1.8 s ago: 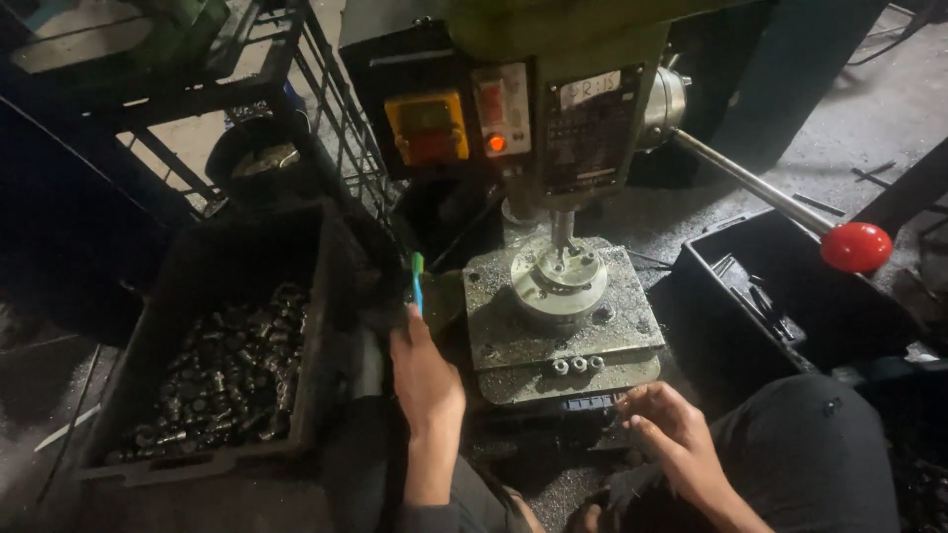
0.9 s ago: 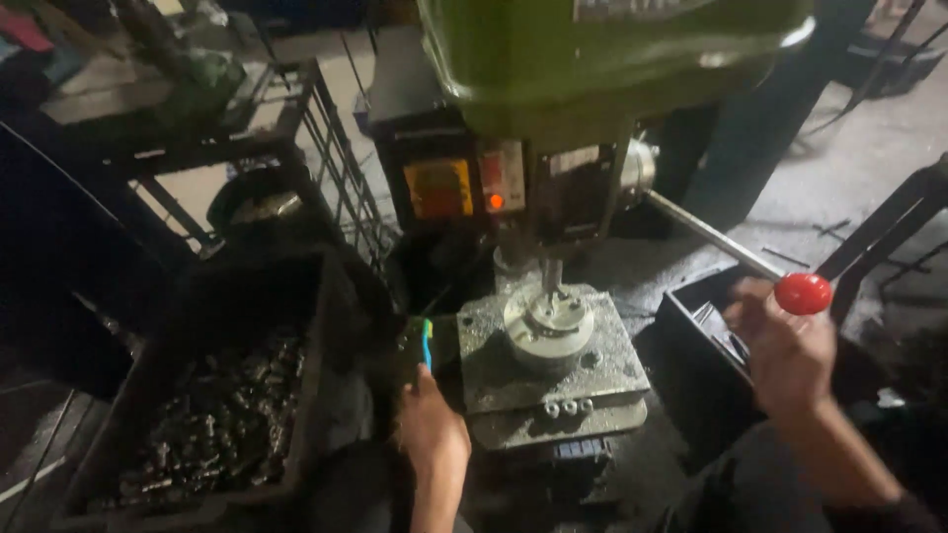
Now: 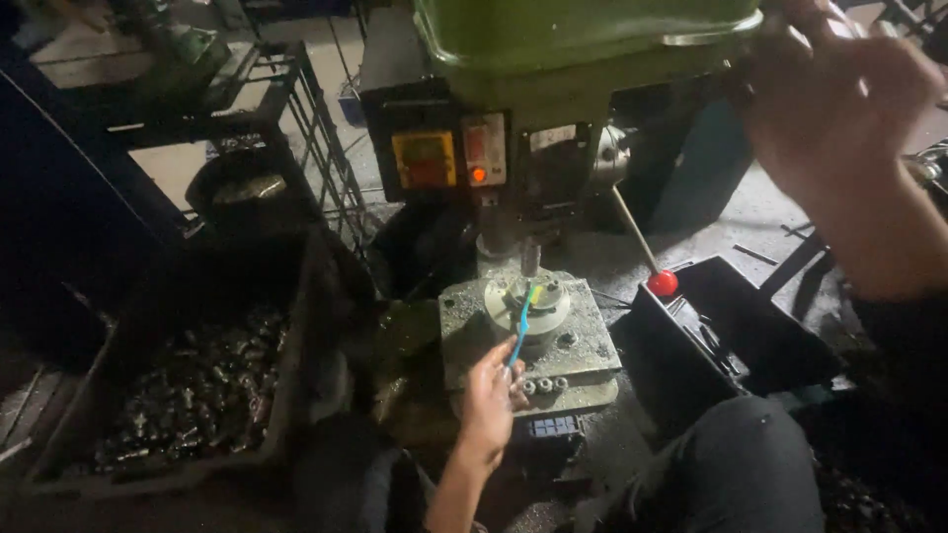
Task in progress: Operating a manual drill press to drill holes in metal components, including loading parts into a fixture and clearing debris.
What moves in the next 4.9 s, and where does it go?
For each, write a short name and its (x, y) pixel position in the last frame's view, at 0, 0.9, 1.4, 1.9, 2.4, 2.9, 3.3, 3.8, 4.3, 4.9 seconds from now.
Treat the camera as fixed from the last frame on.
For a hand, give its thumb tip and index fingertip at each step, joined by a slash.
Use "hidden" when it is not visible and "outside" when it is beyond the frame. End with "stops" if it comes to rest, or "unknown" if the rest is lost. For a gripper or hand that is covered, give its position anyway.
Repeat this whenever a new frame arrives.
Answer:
blue and green toothbrush: (523, 324) (520, 321) (498, 328) (415, 329) (413, 332) (414, 334) (411, 334) (410, 333) stops
drill press feed handle with red knob: (637, 234) (680, 164) (675, 207) (672, 217) (673, 219) (675, 225) (672, 233) (654, 161) stops
left hand: (510, 366)/(513, 336) (519, 361)/(513, 325) (498, 363)/(492, 319) (403, 385)/(393, 333) (406, 389)/(391, 339) (409, 387)/(390, 337) (409, 387)/(389, 339) (408, 386)/(385, 339) (425, 383)/(384, 339) (415, 366)/(397, 336)
right hand: (843, 42)/(797, 19) (790, 236)/(801, 181) (720, 318)/(753, 263) (701, 318)/(743, 272) (698, 321)/(741, 275) (689, 323)/(734, 278) (683, 331)/(715, 281) (578, 383)/(559, 369) (572, 396)/(559, 395) (571, 397)/(560, 397)

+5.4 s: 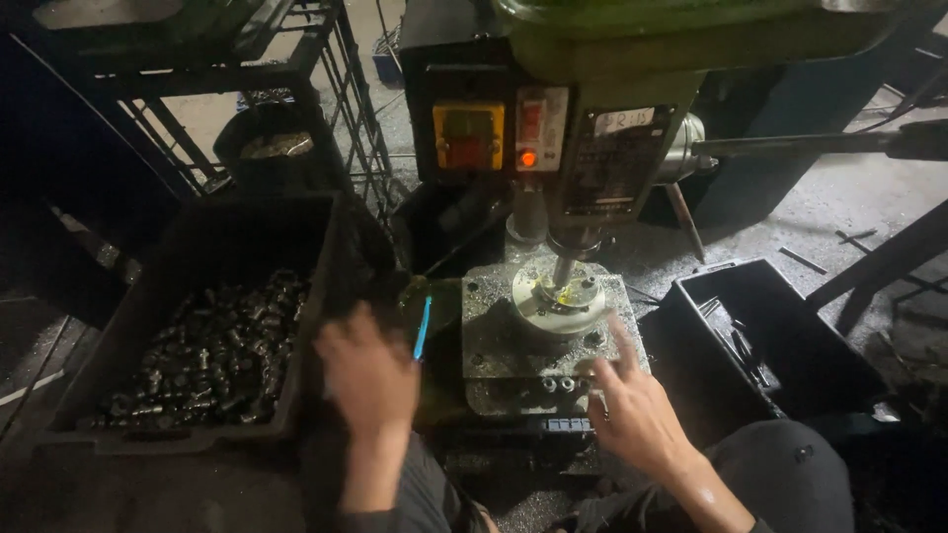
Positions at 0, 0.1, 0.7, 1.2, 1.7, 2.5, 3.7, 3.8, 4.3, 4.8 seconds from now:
small dark metal component: hidden hidden hidden hidden (252, 356) (428, 378) (439, 382) stops
left hand: (389, 337)/(358, 309) (334, 335)/(287, 316) (227, 391)/(198, 380) (195, 383)/(178, 385) (275, 353)/(261, 332) (439, 369)/(448, 365) (448, 381)/(447, 369) (449, 381)/(447, 369) (445, 369)/(454, 374) (436, 400)/(450, 368)
right hand: (600, 397)/(592, 375) (611, 386)/(620, 346) (596, 404)/(589, 365) (595, 419)/(580, 383) (598, 417)/(584, 378) (501, 373)/(509, 289) (528, 384)/(521, 344) (528, 390)/(520, 355) (536, 391)/(547, 352) (549, 333)/(575, 288)

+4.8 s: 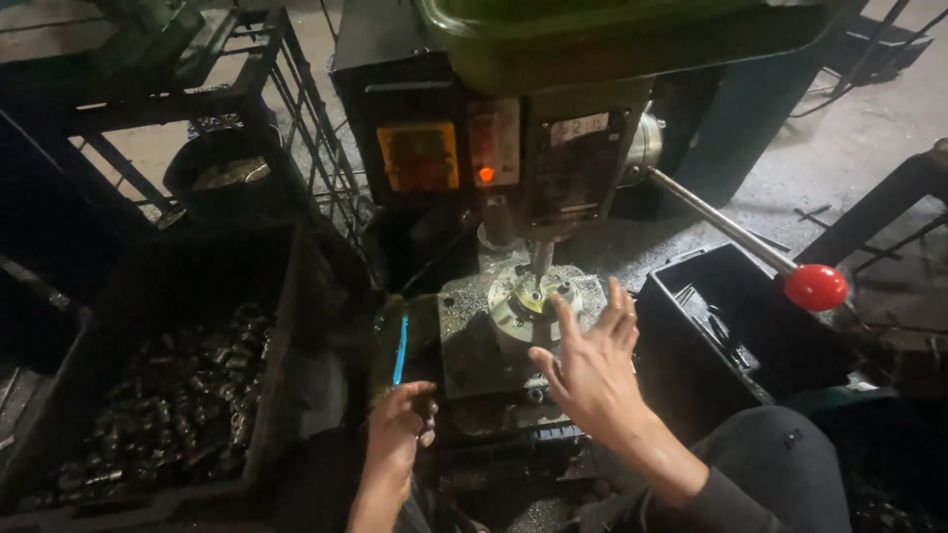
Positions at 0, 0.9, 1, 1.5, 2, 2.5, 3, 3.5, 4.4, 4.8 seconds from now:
small metal component: (535, 295) (535, 295) (535, 295) (535, 295) (535, 295) (525, 304) (510, 317) (876, 473) hidden hidden
small dark metal component: (422, 410) (452, 431) (457, 420) hidden hidden hidden hidden hidden hidden (456, 406)
left hand: (423, 426)/(435, 390) (460, 445)/(461, 418) (464, 429)/(465, 402) (506, 335)/(530, 308) (491, 314)/(505, 267) (533, 307)/(528, 292) (524, 325)/(516, 311) (888, 507)/(876, 468) (471, 431)/(477, 411) (460, 418)/(468, 383)
right hand: (531, 346)/(553, 296) (504, 354)/(516, 302) (505, 369)/(509, 323) (548, 327)/(570, 272) (581, 388)/(581, 352) (567, 383)/(583, 353) (628, 418)/(622, 400) outside/(680, 520) (476, 360)/(515, 285) (546, 381)/(549, 334)

